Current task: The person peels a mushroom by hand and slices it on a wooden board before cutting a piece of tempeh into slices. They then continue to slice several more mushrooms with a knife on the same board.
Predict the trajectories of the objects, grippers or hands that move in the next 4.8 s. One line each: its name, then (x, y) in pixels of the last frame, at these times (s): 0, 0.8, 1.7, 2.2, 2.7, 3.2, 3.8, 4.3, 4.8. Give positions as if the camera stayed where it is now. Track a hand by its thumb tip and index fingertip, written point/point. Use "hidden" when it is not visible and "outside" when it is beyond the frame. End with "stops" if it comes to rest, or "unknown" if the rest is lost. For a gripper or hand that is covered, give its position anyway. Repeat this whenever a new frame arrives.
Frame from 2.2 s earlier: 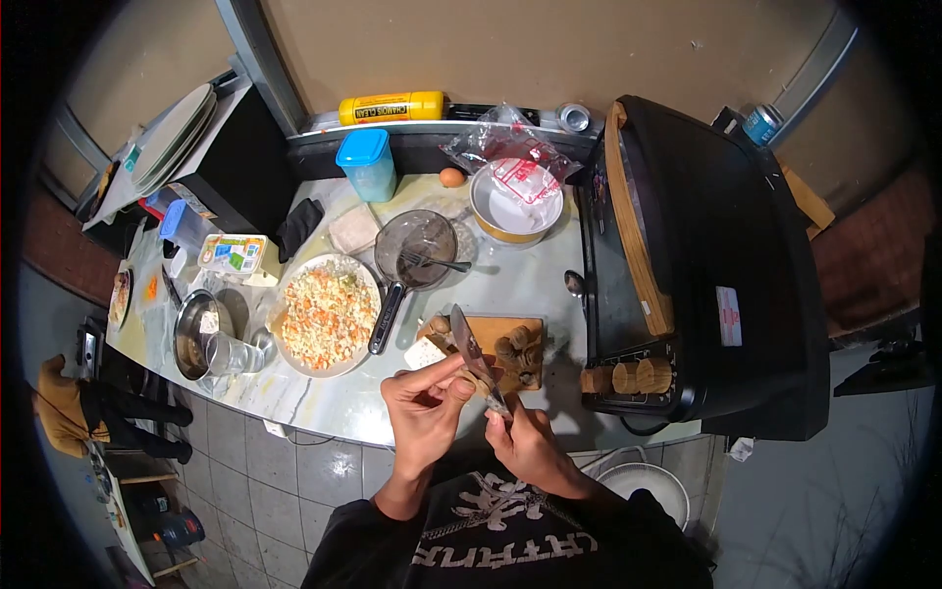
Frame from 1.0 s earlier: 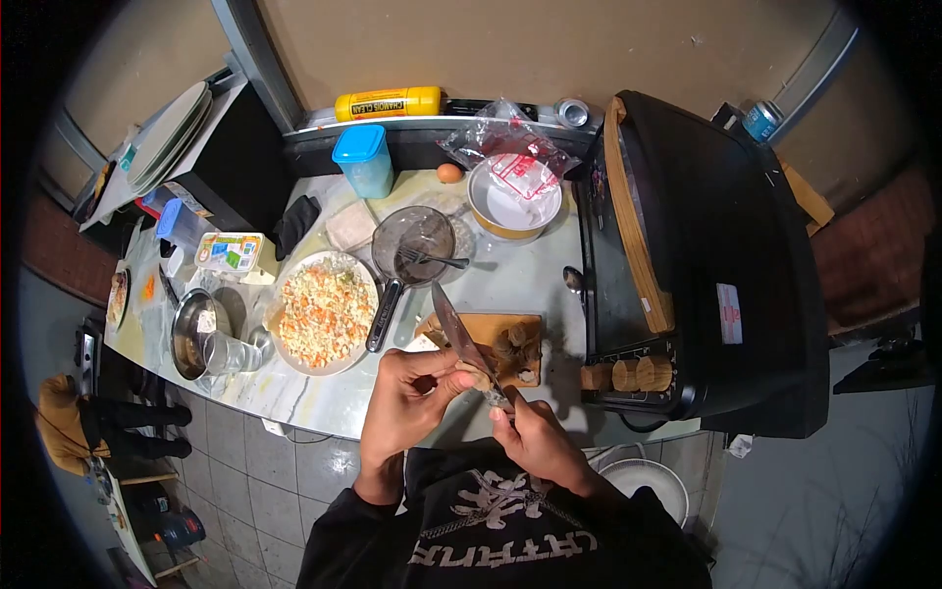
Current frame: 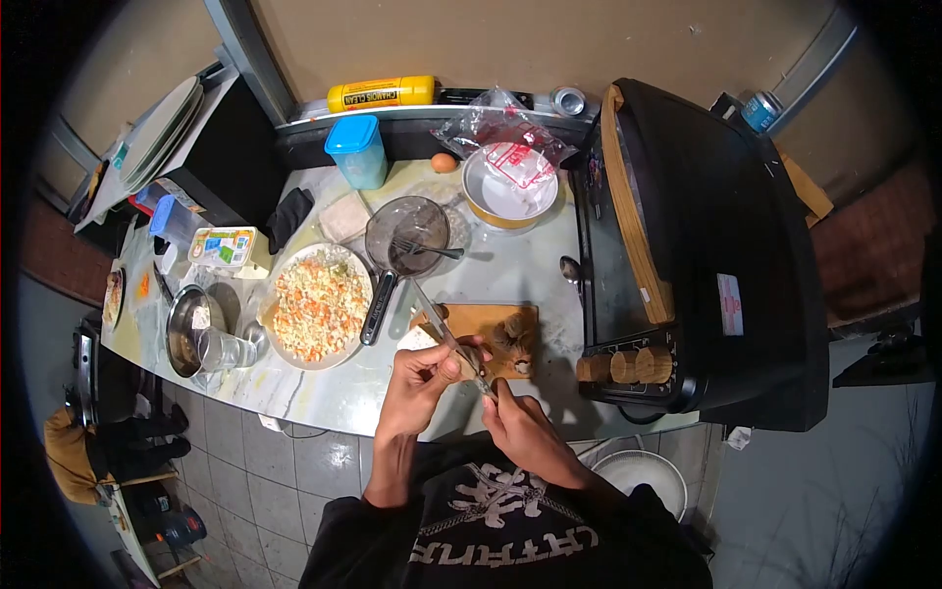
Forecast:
large kitchen knife: (461, 352) (473, 354) (520, 333) (520, 334) (517, 334) (517, 333) (520, 331) (458, 332) (457, 337)
brown mushroom piece: (465, 368) (466, 359) hidden hidden hidden (485, 351) stops
left hand: (462, 359)/(479, 346) (457, 354)/(468, 338) (493, 350)/(475, 339) (492, 352)/(474, 337) (493, 351)/(476, 340) (489, 369)/(471, 353) (460, 353)/(462, 349) (431, 357)/(432, 343) (439, 366)/(445, 344)
right hand: (483, 404)/(493, 394) (491, 397)/(498, 397) (528, 371)/(528, 382) (528, 371)/(528, 382) (525, 372)/(526, 382) (525, 374)/(525, 381) (521, 371)/(518, 383) (464, 386)/(469, 391) (468, 390)/(472, 388)

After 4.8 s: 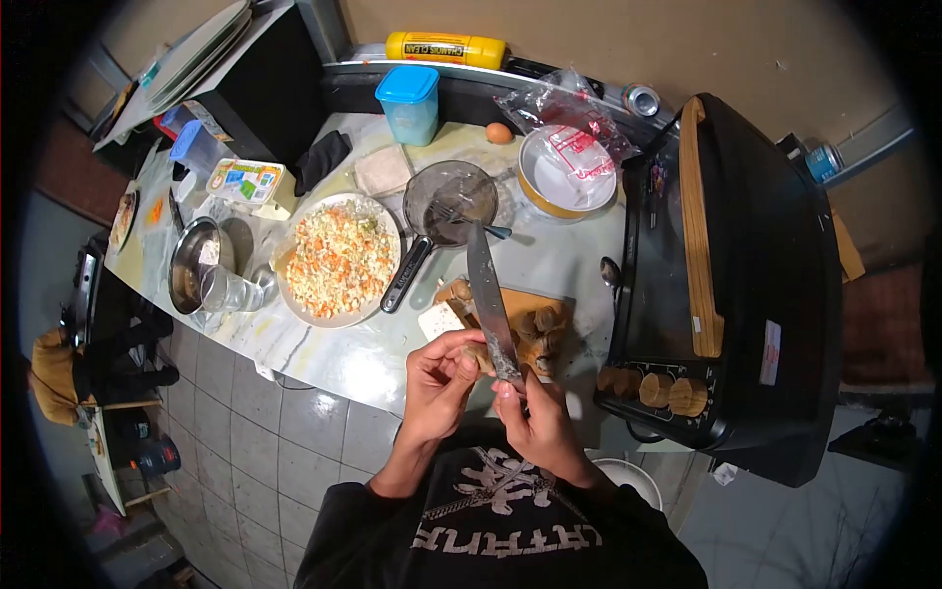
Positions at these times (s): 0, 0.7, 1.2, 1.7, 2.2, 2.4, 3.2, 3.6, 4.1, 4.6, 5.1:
large kitchen knife: (496, 328) (504, 334) (499, 348) (489, 361) (502, 358) (502, 365) (502, 350) (494, 371) (506, 358) (506, 356) (518, 362)
brown mushroom piece: (480, 358) (500, 359) (500, 368) (490, 380) (493, 384) (492, 386) (492, 385) (497, 396) (505, 385) (512, 395) (512, 389)
left hand: (475, 360)/(484, 335) (495, 365)/(503, 331) (506, 373)/(514, 348) (503, 385)/(506, 358) (489, 389)/(499, 353) (495, 387)/(495, 359) (484, 385)/(489, 356) (499, 389)/(503, 370) (496, 389)/(506, 359) (522, 392)/(521, 371) (510, 382)/(513, 364)
right hand: (498, 388)/(502, 386) (518, 393)/(524, 394) (511, 401)/(519, 390) (505, 408)/(517, 398) (503, 414)/(511, 391) (498, 417)/(507, 394) (501, 410)/(510, 399) (502, 416)/(513, 402) (510, 409)/(518, 396) stops

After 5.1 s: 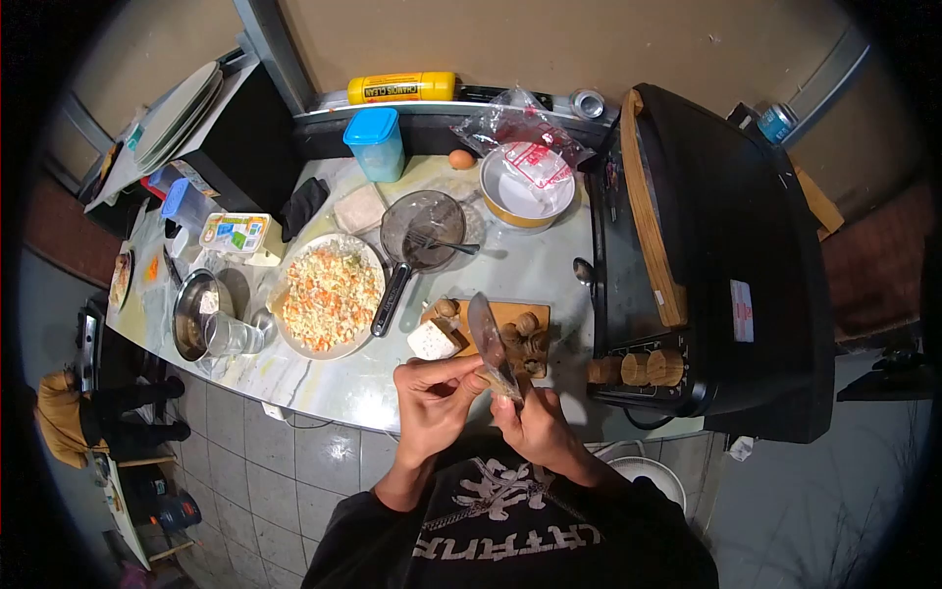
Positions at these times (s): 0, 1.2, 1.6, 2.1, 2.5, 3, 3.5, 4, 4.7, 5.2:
large kitchen knife: (493, 356) (490, 348) (515, 341) (483, 337) (487, 335) (490, 339) (476, 332) (470, 317) (488, 327) (523, 319)
brown mushroom piece: (489, 380) (490, 372) (500, 369) (485, 363) (487, 361) (488, 359) (482, 354) (477, 347) (487, 345) (486, 344)
left hand: (485, 373)/(486, 358) (488, 367)/(494, 356) (499, 372)/(501, 338) (485, 361)/(492, 342) (490, 364)/(497, 342) (486, 356)/(497, 353) (488, 357)/(498, 344) (467, 341)/(482, 325) (481, 338)/(480, 341) (489, 345)/(482, 349)
right hand: (493, 403)/(495, 383) (496, 394)/(496, 348) (495, 387)/(497, 361) (487, 383)/(491, 347) (490, 385)/(495, 353) (494, 385)/(499, 350) (488, 381)/(495, 353) (482, 368)/(479, 348) (500, 365)/(501, 368) (531, 355)/(531, 356)

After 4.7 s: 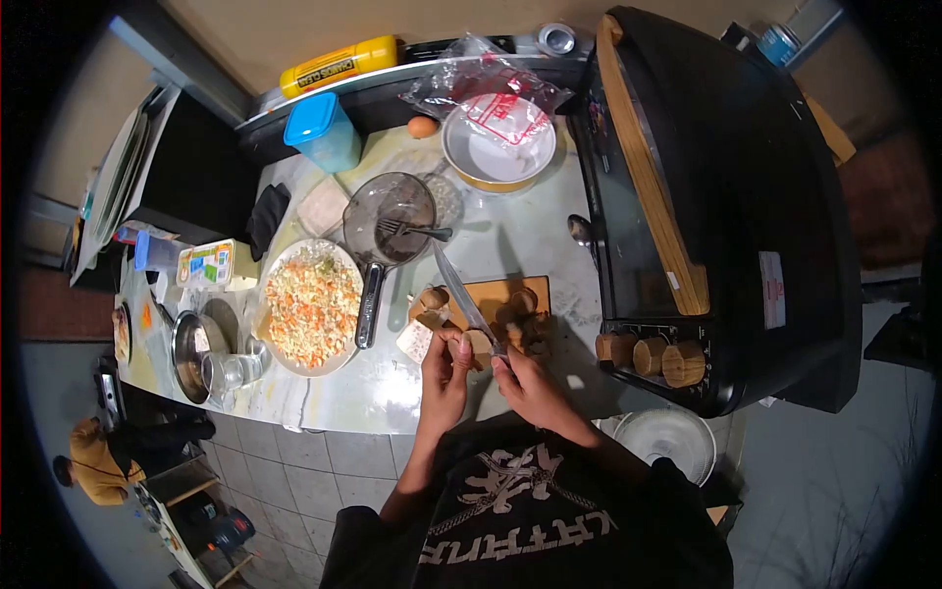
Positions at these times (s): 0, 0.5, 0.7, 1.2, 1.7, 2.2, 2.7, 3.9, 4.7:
large kitchen knife: (477, 321) (516, 304) (514, 309) (519, 310) (513, 306) (488, 315) (422, 338) (417, 362) (440, 374)
brown mushroom piece: hidden hidden hidden hidden hidden (424, 356) (415, 384) (414, 404) (434, 410)
left hand: (468, 341)/(469, 343) (482, 340)/(475, 345) (484, 345)/(477, 348) (484, 341)/(488, 333) (471, 347)/(475, 330) (426, 355)/(429, 327) (414, 389)/(410, 367) (418, 404)/(417, 377) (424, 416)/(431, 382)
right hand: (496, 363)/(499, 363) (529, 345)/(531, 345) (528, 348)/(532, 352) (536, 349)/(538, 351) (530, 352)/(534, 351) (497, 363)/(500, 364) (442, 401)/(454, 403) (439, 418)/(453, 401) (451, 425)/(462, 413)

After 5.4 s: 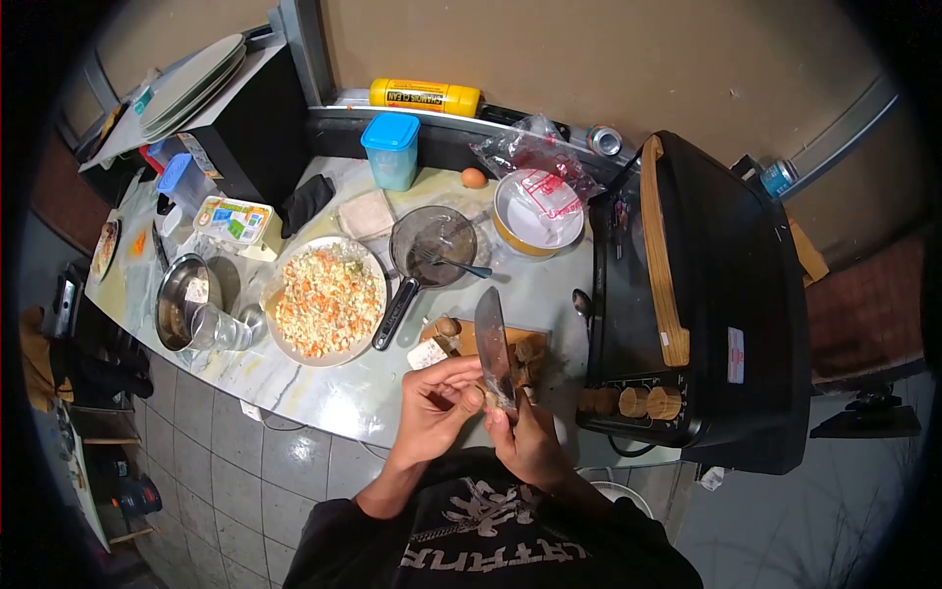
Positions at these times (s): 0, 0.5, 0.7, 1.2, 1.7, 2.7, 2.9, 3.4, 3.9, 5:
brown mushroom piece: (484, 396) (484, 396) (490, 396) (500, 398) (501, 390) (507, 396) (506, 398) (508, 395) (509, 393) (503, 383)
left hand: (483, 393)/(486, 372) (478, 385)/(480, 378) (486, 388)/(486, 375) (496, 395)/(496, 375) (497, 384)/(498, 365) (508, 402)/(512, 388) (504, 403)/(509, 385) (514, 398)/(515, 387) (507, 391)/(516, 392) (499, 379)/(511, 382)
right hand: (484, 416)/(491, 399) (483, 417)/(497, 405) (485, 417)/(496, 406) (492, 417)/(499, 404) (496, 409)/(503, 394) (502, 417)/(511, 390) (506, 415)/(509, 383) (501, 413)/(513, 381) (507, 410)/(516, 379) (510, 400)/(506, 401)

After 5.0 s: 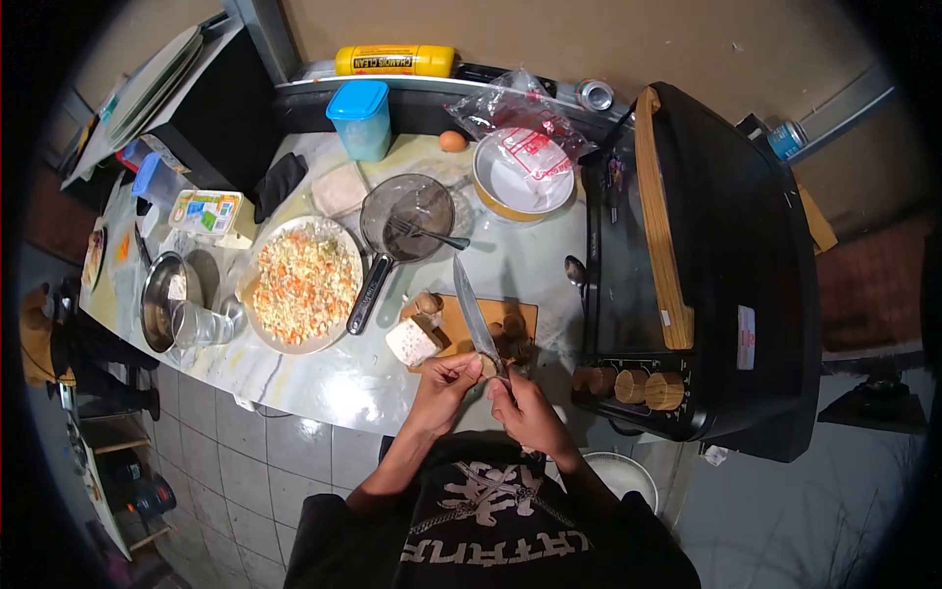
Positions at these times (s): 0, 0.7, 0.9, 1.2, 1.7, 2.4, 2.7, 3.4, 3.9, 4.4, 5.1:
large kitchen knife: (483, 336) (471, 339) (473, 337) (496, 338) (508, 332) (513, 329) (517, 336) (520, 343) (528, 341) (528, 334) (550, 330)
brown mushroom piece: (486, 367) (479, 366) (478, 366) (466, 361) hidden hidden hidden hidden hidden hidden hidden
left hand: (480, 362)/(495, 365) (475, 362)/(487, 361) (472, 362)/(478, 358) (471, 362)/(468, 357) (483, 354)/(481, 343) (485, 353)/(483, 334) (467, 346)/(472, 327) (484, 358)/(480, 340) (489, 364)/(487, 339) (472, 371)/(478, 340) (479, 368)/(475, 348)
right hand: (494, 384)/(490, 385) (485, 384)/(484, 400) (484, 384)/(482, 398) (496, 375)/(491, 380) (504, 369)/(505, 373) (510, 370)/(511, 376) (510, 374)/(510, 381) (520, 384)/(520, 385) (528, 382)/(528, 380) (525, 375)/(527, 375) (533, 368)/(535, 369)

